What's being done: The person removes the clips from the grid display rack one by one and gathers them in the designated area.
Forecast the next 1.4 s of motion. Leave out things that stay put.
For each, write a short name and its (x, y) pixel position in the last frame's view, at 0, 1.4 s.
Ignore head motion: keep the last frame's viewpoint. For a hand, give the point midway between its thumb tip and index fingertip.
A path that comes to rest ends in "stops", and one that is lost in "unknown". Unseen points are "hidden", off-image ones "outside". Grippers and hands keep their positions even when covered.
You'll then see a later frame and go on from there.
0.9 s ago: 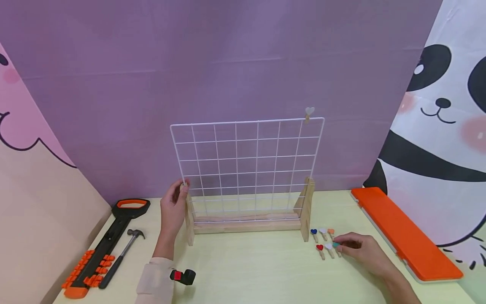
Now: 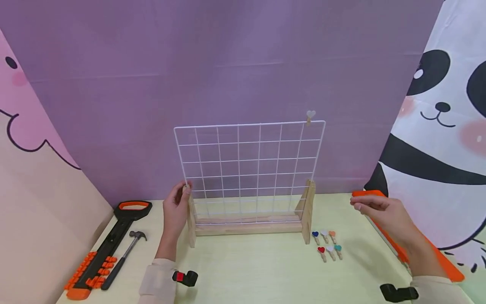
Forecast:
right hand: (359, 203) (332, 115)

